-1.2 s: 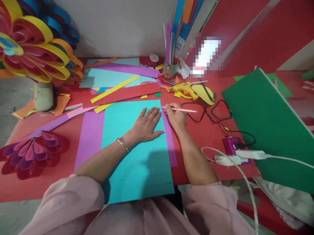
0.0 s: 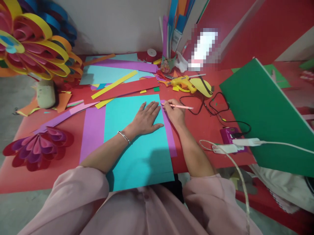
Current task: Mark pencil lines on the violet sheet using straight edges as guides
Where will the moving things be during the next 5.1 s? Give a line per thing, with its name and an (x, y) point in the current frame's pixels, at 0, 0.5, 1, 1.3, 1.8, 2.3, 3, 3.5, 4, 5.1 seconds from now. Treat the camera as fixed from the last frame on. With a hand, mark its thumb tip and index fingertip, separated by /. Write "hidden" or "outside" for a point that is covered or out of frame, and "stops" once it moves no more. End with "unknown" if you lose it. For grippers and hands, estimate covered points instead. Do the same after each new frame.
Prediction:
pink pencil: (178, 106) (178, 111) (182, 124) (185, 136) (190, 160) (194, 180) (194, 181) (183, 151) (176, 122) (180, 117)
right hand: (165, 101)/(165, 105) (166, 105)/(165, 109) (167, 116)/(168, 121) (169, 127)/(170, 131) (172, 145)/(172, 148) (174, 160)/(175, 162) (174, 159)/(174, 161) (170, 136)/(169, 141) (165, 115)/(165, 119) (166, 111)/(166, 116)

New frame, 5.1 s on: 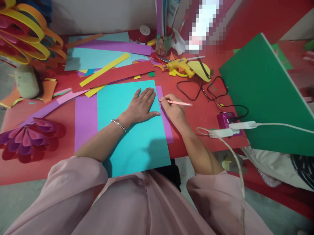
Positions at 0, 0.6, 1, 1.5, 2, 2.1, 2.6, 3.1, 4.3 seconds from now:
pink pencil: (176, 102) (187, 146) (192, 162) (184, 164) (163, 109) stops
turquoise paper sheet: (132, 127) (132, 127) (132, 127) (132, 127) (132, 127) (134, 133) (130, 136) (125, 137) (125, 131)
left hand: (160, 115)/(157, 93) (161, 115)/(158, 93) (160, 114)/(157, 92) (160, 115)/(157, 93) (159, 112)/(157, 93) (159, 112)/(157, 93) (152, 115)/(149, 100) (153, 122)/(152, 105) (155, 122)/(155, 103)
right hand: (161, 97)/(162, 102) (169, 133)/(170, 136) (172, 145)/(172, 149) (171, 142)/(167, 136) (160, 101)/(155, 99) (160, 102)/(155, 99) (160, 102)/(155, 100) (158, 103)/(155, 97) (156, 104)/(153, 103)

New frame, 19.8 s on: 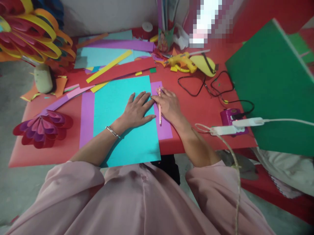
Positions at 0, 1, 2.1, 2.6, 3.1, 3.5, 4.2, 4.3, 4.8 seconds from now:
pink pencil: (160, 107) (170, 103) (167, 79) (166, 79) (167, 79) (167, 80) (166, 81) (164, 83) (166, 87)
left hand: (156, 117)/(155, 100) (156, 117)/(154, 97) (156, 116)/(153, 98) (156, 116)/(153, 98) (156, 117)/(154, 97) (156, 116)/(154, 97) (155, 116)/(154, 98) (154, 114)/(154, 99) (152, 112)/(153, 100)
right hand: (156, 100)/(150, 96) (161, 89)/(158, 81) (154, 76)/(153, 84) (154, 77)/(153, 84) (154, 77)/(153, 84) (154, 77)/(153, 84) (154, 80)/(153, 87) (154, 81)/(153, 87) (154, 85)/(154, 91)

